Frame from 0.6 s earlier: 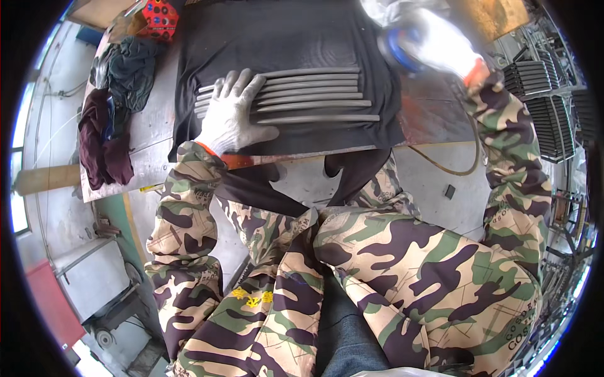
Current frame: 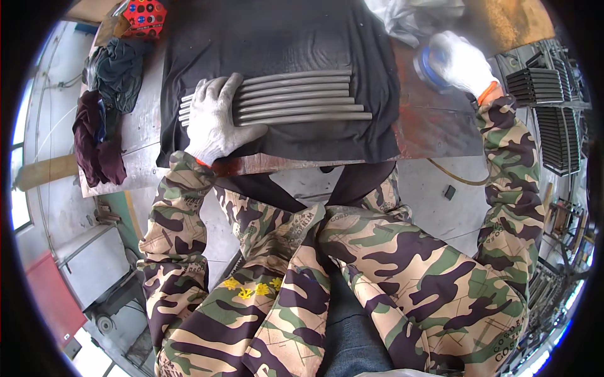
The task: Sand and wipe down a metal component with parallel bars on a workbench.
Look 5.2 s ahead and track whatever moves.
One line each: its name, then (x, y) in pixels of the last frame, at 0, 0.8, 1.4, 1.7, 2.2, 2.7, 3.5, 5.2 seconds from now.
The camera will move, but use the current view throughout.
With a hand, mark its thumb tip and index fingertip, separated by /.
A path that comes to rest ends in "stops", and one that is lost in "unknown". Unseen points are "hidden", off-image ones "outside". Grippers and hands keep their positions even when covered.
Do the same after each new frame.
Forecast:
bunch of grey metal rods: (274, 98) (287, 100) (294, 110) (295, 110) (298, 110) (301, 104) (298, 99) (277, 79)
blue and orange pneumatic sander: (432, 68) (458, 59) stops
white rag: (412, 16) (412, 16) (412, 16) (412, 16) (412, 16) outside outside hidden
left hand: (257, 125)/(237, 75) (229, 133)/(208, 84) (232, 156)/(209, 102) (231, 153)/(212, 94) (238, 151)/(208, 98) (245, 142)/(214, 92) (239, 136)/(211, 88) (218, 125)/(201, 82)
right hand: (435, 57)/(436, 45) (369, 112)/(362, 79) (380, 110)/(395, 64) (360, 112)/(366, 63) (392, 48)/(393, 13) unknown

